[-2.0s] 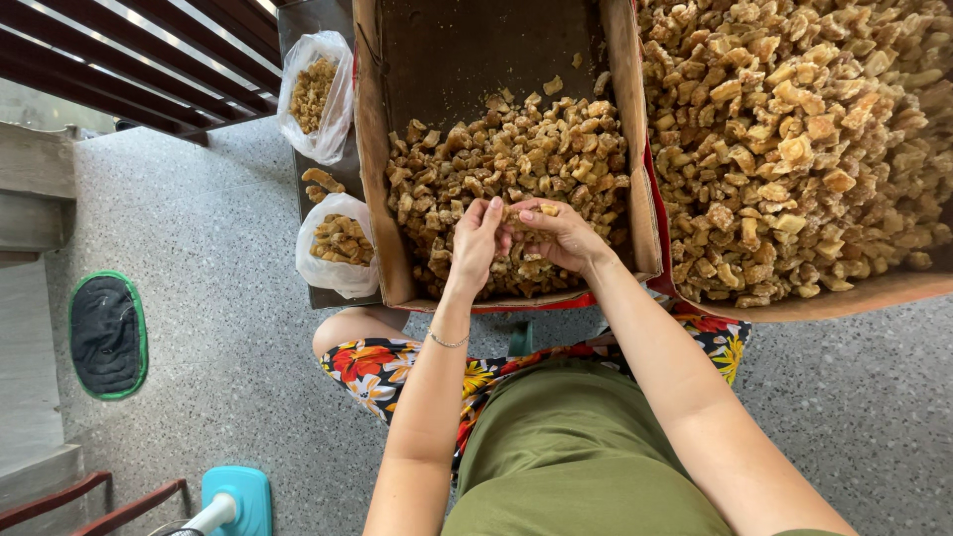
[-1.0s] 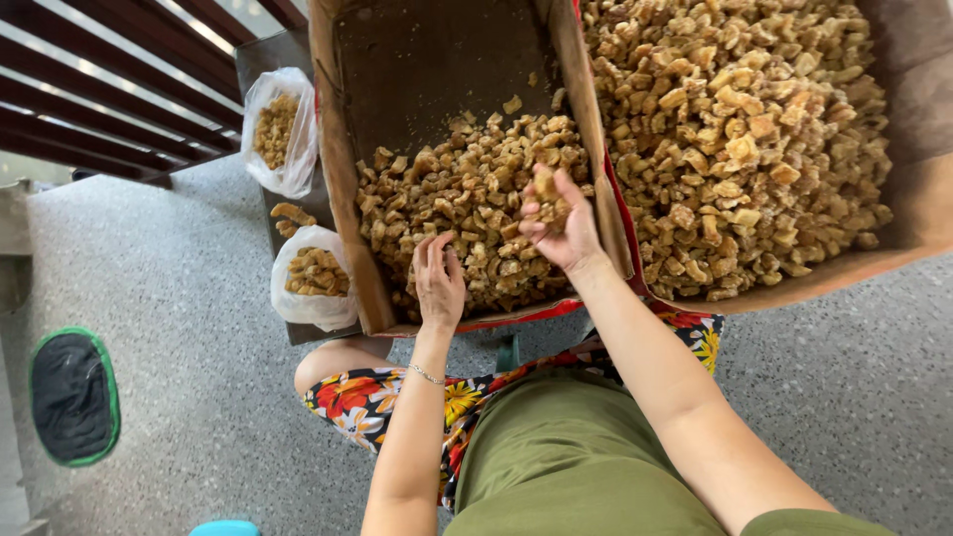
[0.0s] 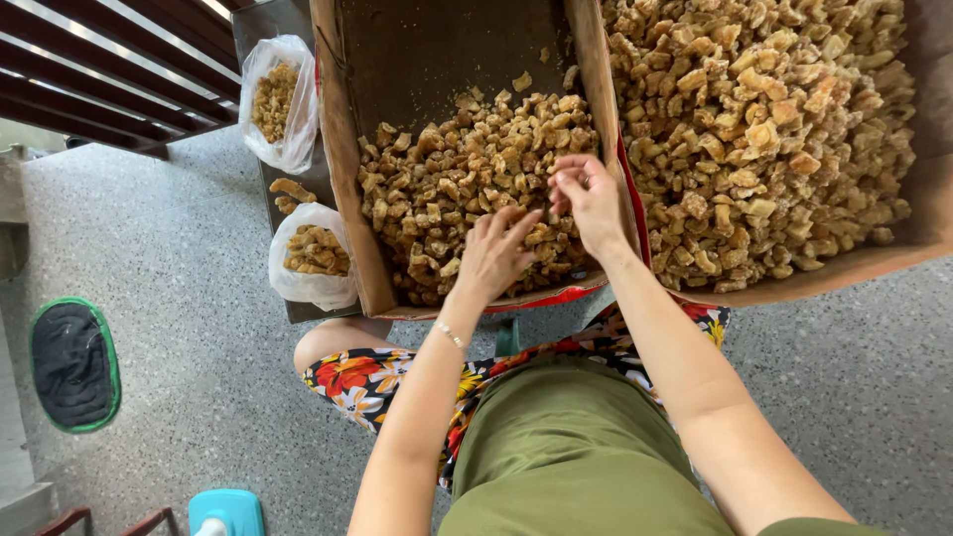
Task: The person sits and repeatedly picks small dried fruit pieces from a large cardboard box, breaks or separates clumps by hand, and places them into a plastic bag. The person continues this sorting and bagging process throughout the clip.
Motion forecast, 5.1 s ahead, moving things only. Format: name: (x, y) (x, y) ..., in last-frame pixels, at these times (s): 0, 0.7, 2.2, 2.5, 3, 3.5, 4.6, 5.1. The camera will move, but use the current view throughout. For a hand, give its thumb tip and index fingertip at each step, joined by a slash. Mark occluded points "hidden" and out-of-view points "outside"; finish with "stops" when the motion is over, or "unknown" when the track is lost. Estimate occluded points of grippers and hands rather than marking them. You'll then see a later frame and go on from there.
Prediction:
handful of dried fruit pieces: hidden (495, 217) (503, 217) (522, 213) (529, 211) (531, 212) (528, 207) (560, 187)
left hand: (530, 253)/(529, 211) (479, 224)/(470, 202) (477, 211)/(487, 210) (477, 212)/(470, 205) (501, 210)/(491, 185) (473, 217)/(483, 195) (476, 192)/(471, 172) (483, 232)/(484, 215)
right hand: (564, 171)/(560, 161) (507, 195)/(496, 186) (503, 207)/(491, 194) (523, 183)/(511, 192) (536, 177)/(515, 183) (541, 172)/(517, 189) (546, 168)/(516, 174) (588, 157)/(558, 150)

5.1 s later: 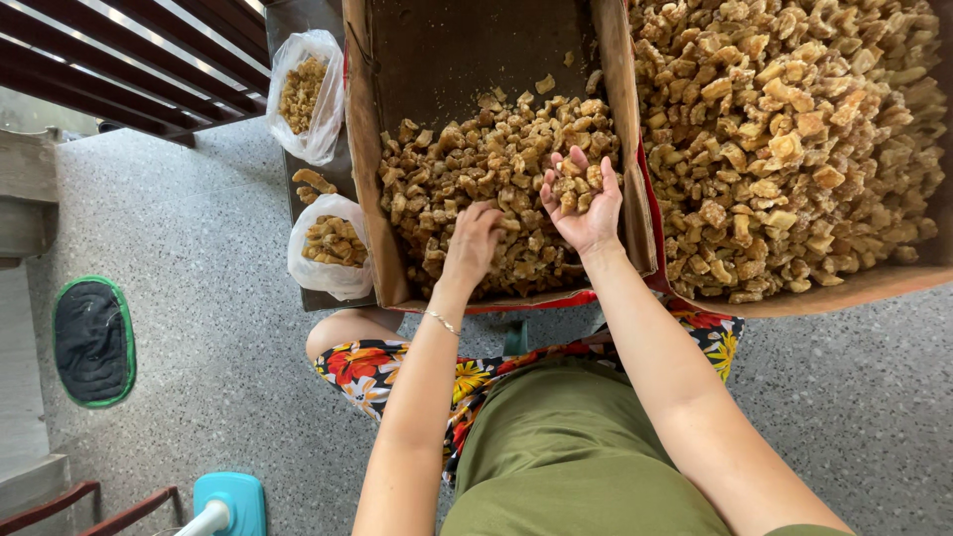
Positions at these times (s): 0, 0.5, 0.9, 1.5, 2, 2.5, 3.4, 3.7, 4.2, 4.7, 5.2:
handful of dried fruit pieces: (576, 186) (545, 197) (523, 207) (507, 224) (526, 216) (531, 210) (523, 218) (570, 178) outside hidden hidden
pale dried fruit chunk: hidden hidden hidden hidden hidden hidden hidden (475, 231) (489, 235) (490, 224) (498, 230)
left hand: (497, 228)/(499, 211) (464, 213)/(469, 211) (477, 207)/(475, 191) (469, 192)/(468, 173) (464, 242)/(461, 222) (463, 255)/(457, 227) (470, 217)/(462, 197) (460, 233)/(461, 223) (469, 230)/(481, 224) (470, 226)/(480, 214) (480, 229)/(488, 214)
right hand: (606, 157)/(576, 150) (571, 158)/(532, 166) (556, 169)/(519, 175) (521, 183)/(485, 194) (535, 179)/(514, 178) (546, 175)/(521, 174) (538, 176)/(510, 183) (590, 137)/(571, 151) outside (509, 207)/(502, 198) (496, 245)/(496, 217)

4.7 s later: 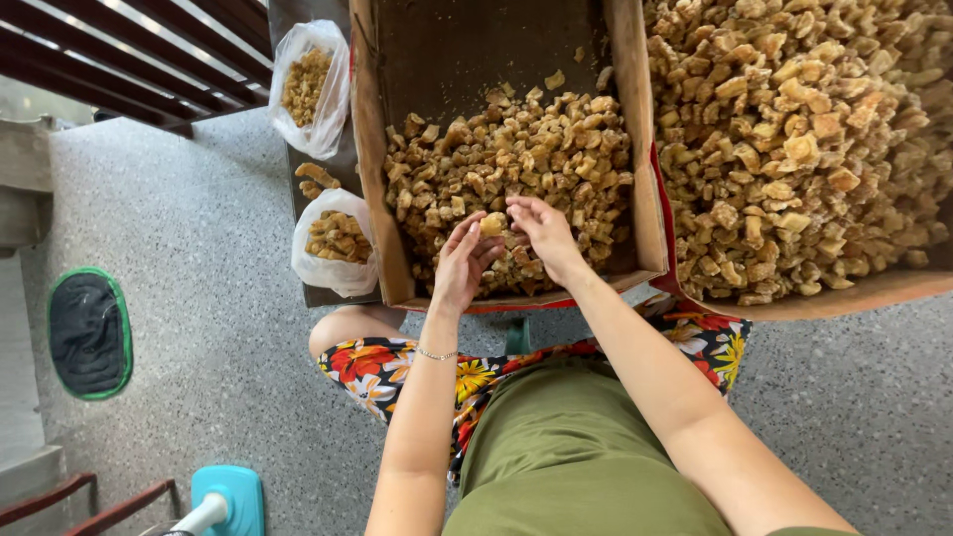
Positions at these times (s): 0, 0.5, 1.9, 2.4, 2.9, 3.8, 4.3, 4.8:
handful of dried fruit pieces: hidden hidden (538, 228) (555, 223) (539, 218) (513, 226) (528, 224) (521, 224)
left hand: (473, 227)/(483, 215) (483, 231)/(490, 215) (515, 238)/(516, 214) (483, 230)/(468, 201) (462, 204)/(470, 190) (461, 199)/(476, 204) (487, 219)/(483, 202) (476, 213)/(481, 207)
right hand: (513, 208)/(506, 199) (499, 247)/(499, 218) (543, 201)/(524, 208) (565, 187)/(546, 198) (556, 181)/(530, 187) (513, 214)/(506, 201) (529, 195)/(513, 196) (515, 208)/(504, 200)

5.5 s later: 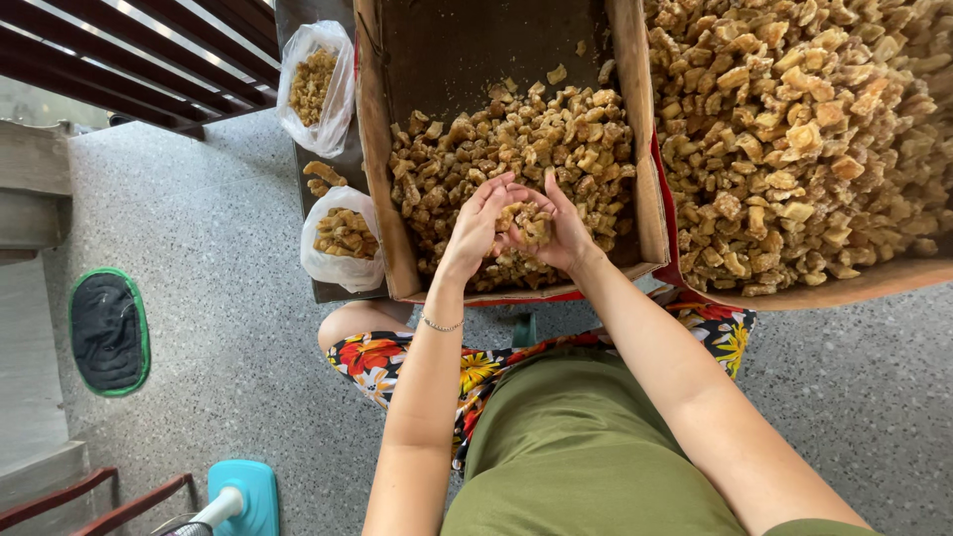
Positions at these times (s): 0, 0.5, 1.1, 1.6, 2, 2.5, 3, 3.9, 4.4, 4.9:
handful of dried fruit pieces: (526, 226) (527, 217) (530, 213) (537, 208) (538, 211) (525, 216) (529, 219) (527, 223) (525, 219) (533, 215)
left hand: (500, 184)/(514, 172) (438, 179)/(467, 179) (467, 204)/(462, 174) (455, 251)/(456, 226) (460, 228)/(462, 208) (504, 209)/(511, 190) (492, 201)/(495, 188) (483, 203)/(499, 194) (481, 203)/(479, 194) (510, 199)/(495, 194)
right hand: (553, 174)/(512, 191) (550, 173)/(511, 187) (549, 174)/(517, 184) (552, 175)/(531, 176) (559, 177)/(530, 175) (548, 177)/(516, 184) (543, 184)/(517, 189) (533, 190)/(515, 192) (522, 199)/(519, 192) (545, 178)/(524, 187)

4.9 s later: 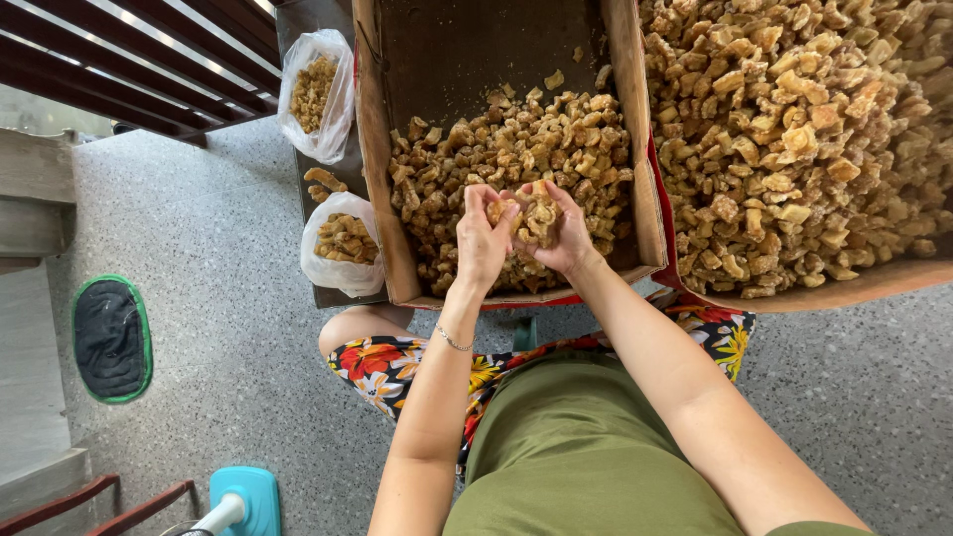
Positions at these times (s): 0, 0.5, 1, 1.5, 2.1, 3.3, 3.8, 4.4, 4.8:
handful of dried fruit pieces: (536, 217) (532, 217) (618, 186) (608, 186) (603, 186) hidden hidden hidden hidden
flat pale dried fruit piece: hidden hidden (530, 197) (514, 193) (324, 258) hidden hidden hidden hidden
left hand: (512, 202)/(498, 197) (494, 194)/(512, 184) (519, 186)/(518, 177) (502, 201)/(508, 197) (318, 265)/(323, 264) (539, 261)/(521, 210) (502, 227)/(495, 206) (497, 205)/(490, 187) (510, 197)/(520, 180)
right hand: (548, 181)/(526, 189) (549, 185)/(521, 191) (644, 157)/(626, 152) (631, 155)/(616, 153) (628, 157)/(611, 155) (874, 69)/(914, 55) (565, 159)/(552, 164) (559, 174)/(521, 175) (560, 174)/(517, 177)

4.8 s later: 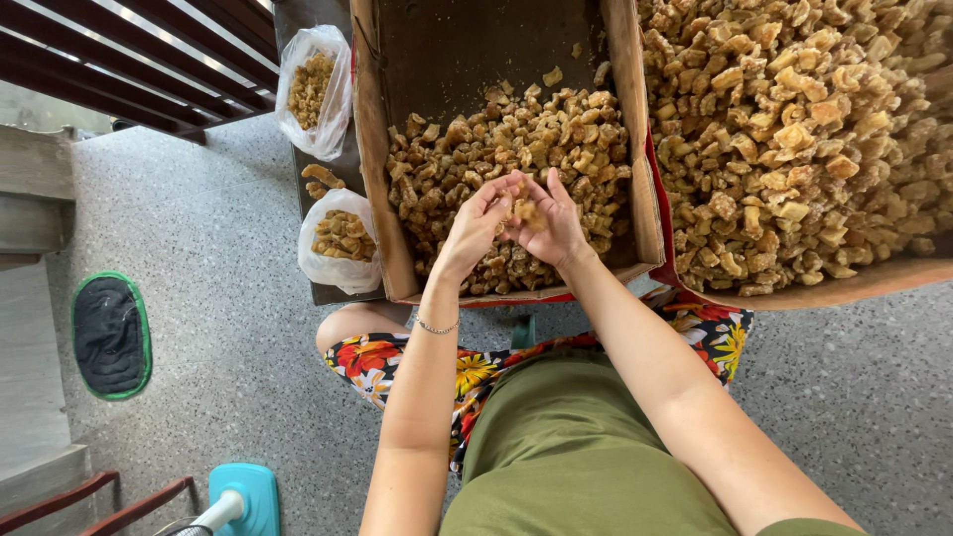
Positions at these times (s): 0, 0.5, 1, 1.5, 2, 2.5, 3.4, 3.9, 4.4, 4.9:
handful of dried fruit pieces: (523, 210) (529, 205) (532, 207) (527, 198) (522, 202) (535, 209) (536, 205) (524, 209) (529, 210) (548, 200)
left hand: (506, 194)/(516, 176) (517, 193)/(515, 167) (516, 200)/(523, 176) (499, 205)/(513, 202) (477, 203)/(483, 194) (508, 205)/(515, 184) (445, 219)/(435, 193) (506, 218)/(502, 183) (489, 205)/(497, 189) (480, 225)/(482, 203)
right hand: (556, 170)/(513, 173) (554, 168)/(509, 174) (554, 167)/(508, 171) (543, 177)/(518, 168) (546, 174)/(518, 170) (556, 172)/(519, 171) (557, 170)/(529, 168) (555, 170)/(514, 170) (559, 168)/(515, 168) (574, 167)/(548, 163)

